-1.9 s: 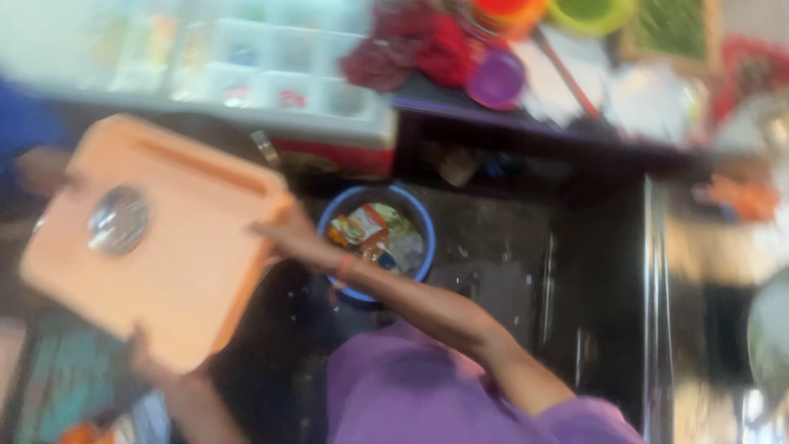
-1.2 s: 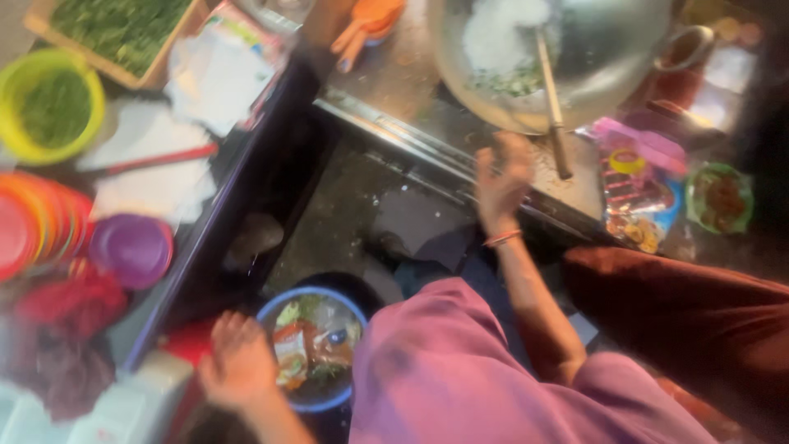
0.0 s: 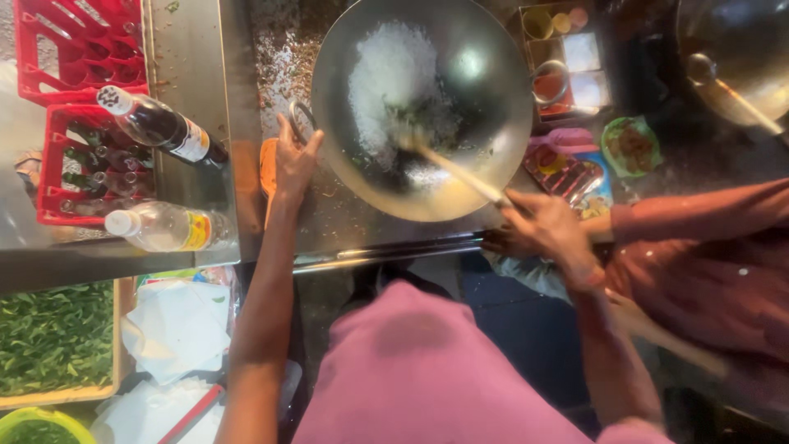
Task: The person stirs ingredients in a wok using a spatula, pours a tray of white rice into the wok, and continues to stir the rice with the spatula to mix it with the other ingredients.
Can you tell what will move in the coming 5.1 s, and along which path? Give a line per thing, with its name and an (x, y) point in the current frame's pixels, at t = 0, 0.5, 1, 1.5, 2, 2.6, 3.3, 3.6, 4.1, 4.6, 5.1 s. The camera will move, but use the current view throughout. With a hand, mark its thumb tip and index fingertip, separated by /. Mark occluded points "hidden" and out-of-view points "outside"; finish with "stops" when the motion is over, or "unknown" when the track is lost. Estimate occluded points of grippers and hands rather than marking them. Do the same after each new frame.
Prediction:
long metal spatula: (454, 170) (424, 164) (437, 153) (515, 131) (490, 205) (533, 212) (472, 202) (444, 138) (470, 170) (447, 205) (459, 193)
left hand: (320, 133)/(280, 111) (323, 135)/(282, 110) (327, 141)/(280, 116) (327, 138)/(274, 111) (329, 131)/(271, 102) (314, 125)/(287, 108) (332, 138)/(285, 111) (322, 145)/(283, 116) (301, 121)/(282, 111) (316, 98)/(278, 73) (313, 102)/(282, 76)
right hand: (504, 210)/(503, 191) (475, 196)/(473, 180) (493, 188)/(485, 173) (547, 191)/(552, 172) (532, 242)/(530, 230) (571, 250)/(570, 227) (527, 234)/(520, 215) (490, 205)/(483, 185) (488, 239)/(492, 213) (481, 259)/(485, 238) (499, 248)/(503, 225)

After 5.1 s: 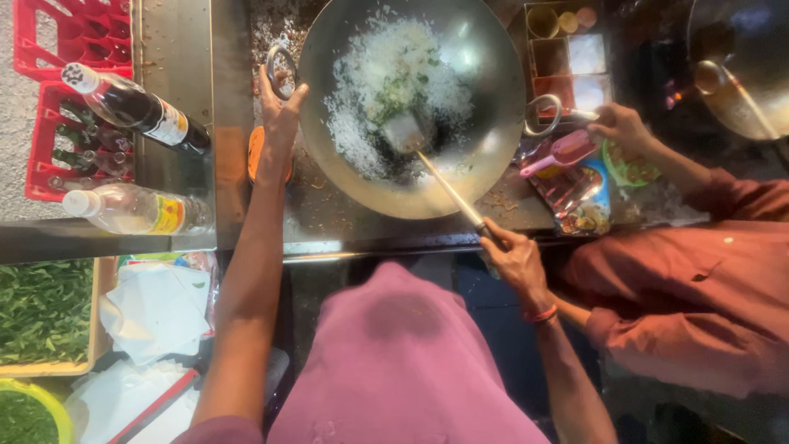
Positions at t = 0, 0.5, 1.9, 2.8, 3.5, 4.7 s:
long metal spatula: (443, 183) (442, 194) (473, 152) (479, 165) (416, 120) (443, 211)
left hand: (304, 89)/(275, 62) (305, 93)/(262, 67) (301, 86)/(264, 59) (298, 75)/(238, 44) (310, 81)/(260, 42) (314, 89)/(253, 46)
right hand: (482, 240)/(489, 218) (483, 239)/(486, 218) (516, 207)/(519, 181) (510, 230)/(514, 204) (494, 124)/(480, 114) (507, 228)/(499, 211)

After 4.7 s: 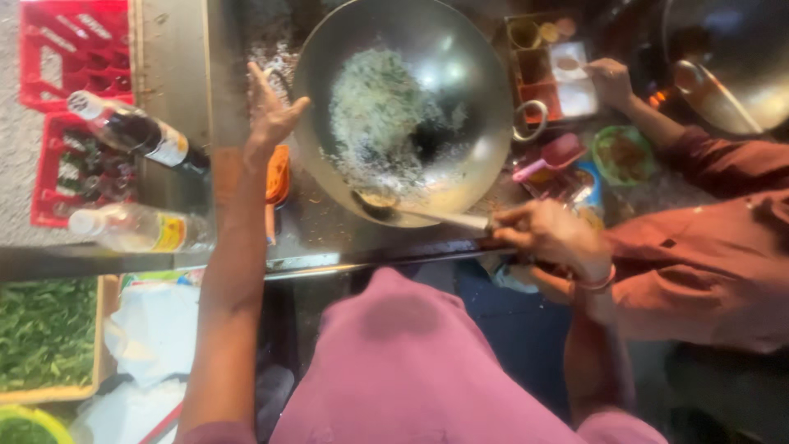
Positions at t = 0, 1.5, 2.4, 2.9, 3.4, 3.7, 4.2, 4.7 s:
long metal spatula: (434, 215) (436, 125) (417, 70) (501, 137) (493, 174) (471, 163) (431, 177) (397, 147)
left hand: (306, 103)/(246, 64) (298, 108)/(236, 66) (301, 105)/(244, 57) (306, 105)/(251, 57) (304, 104)/(250, 60) (296, 100)/(254, 60) (297, 91)/(264, 53) (299, 91)/(264, 56)
right hand: (496, 229)/(488, 213) (479, 215)/(470, 188) (482, 101)/(473, 92) (530, 128)/(538, 132) (531, 179)/(536, 172) (515, 180)/(513, 163) (483, 208)/(477, 193) (442, 188)/(443, 169)

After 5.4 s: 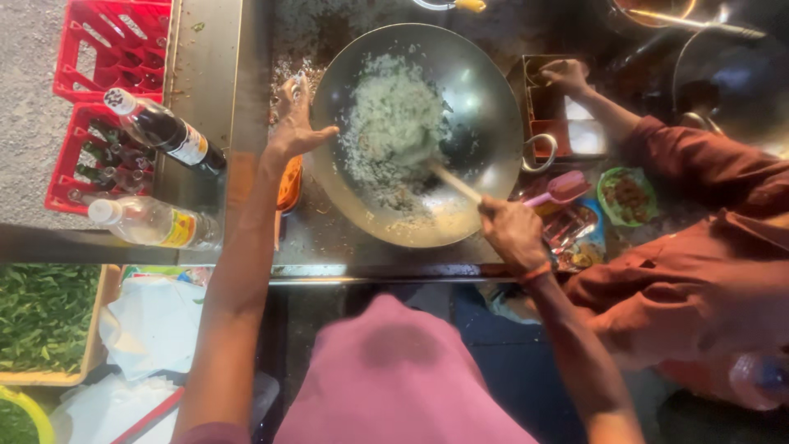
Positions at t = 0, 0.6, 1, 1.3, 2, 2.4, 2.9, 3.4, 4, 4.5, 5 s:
long metal spatula: (452, 181) (452, 118) (517, 191) (494, 211) (495, 201) (491, 195) (486, 190) (481, 191) (472, 198) (436, 158) (443, 215)
left hand: (335, 135)/(299, 74) (336, 131)/(292, 75) (334, 126)/(290, 72) (333, 129)/(291, 73) (334, 126)/(292, 70) (336, 128)/(292, 68) (335, 130)/(292, 73) (334, 127)/(293, 71) (332, 127)/(294, 70) (326, 125)/(282, 65) (321, 132)/(278, 70)
right hand: (482, 222)/(483, 207) (485, 152)/(487, 149) (563, 212)/(601, 205) (534, 246)/(539, 225) (528, 240)/(527, 222) (526, 236)/(527, 222) (524, 240)/(530, 223) (525, 244)/(531, 225) (510, 239)/(513, 222) (466, 213)/(472, 191) (493, 245)/(490, 233)

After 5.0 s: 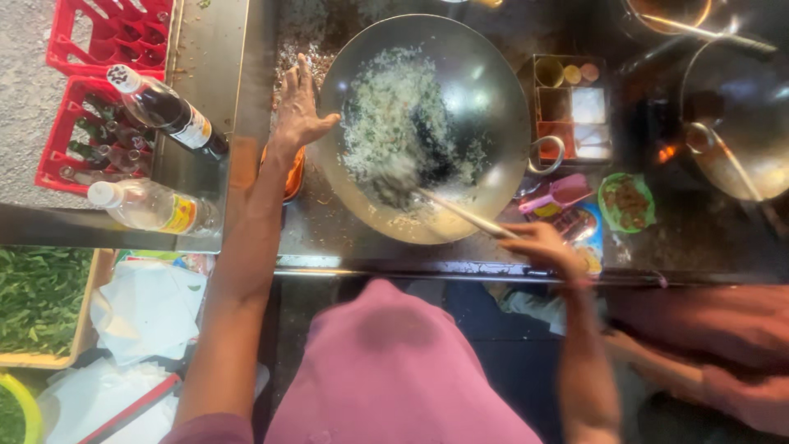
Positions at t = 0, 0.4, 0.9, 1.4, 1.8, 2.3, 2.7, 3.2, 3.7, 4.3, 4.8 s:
long metal spatula: (456, 211) (463, 150) (494, 177) (444, 151) (516, 164) (495, 196) (464, 224) (498, 218) (491, 205) (476, 148) (482, 170)
right hand: (506, 245)/(502, 232) (497, 238)/(495, 218) (515, 235)/(530, 212) (510, 161)/(502, 151) (546, 191)/(554, 177) (527, 213)/(527, 201) (525, 243)/(523, 233) (538, 254)/(545, 236) (526, 248)/(518, 231) (502, 238)/(503, 217) (490, 245)/(498, 223)

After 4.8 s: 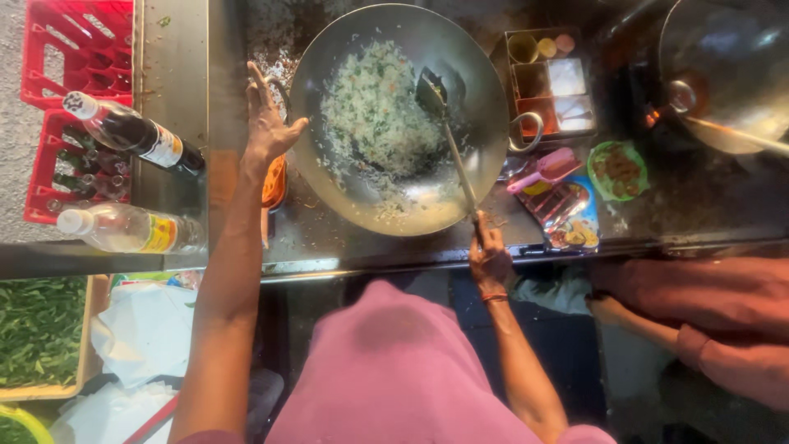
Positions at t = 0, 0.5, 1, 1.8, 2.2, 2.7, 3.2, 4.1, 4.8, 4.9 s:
long metal spatula: (457, 160) (457, 152) (457, 152) (457, 153) (459, 150) (466, 153) (474, 145) (482, 146) stops
left hand: (304, 122)/(245, 63) (303, 121)/(246, 63) (307, 125)/(247, 71) (291, 121)/(262, 93) (287, 133)/(253, 101) (284, 133)/(245, 105) (294, 105)/(247, 59) (315, 110)/(269, 48) stops

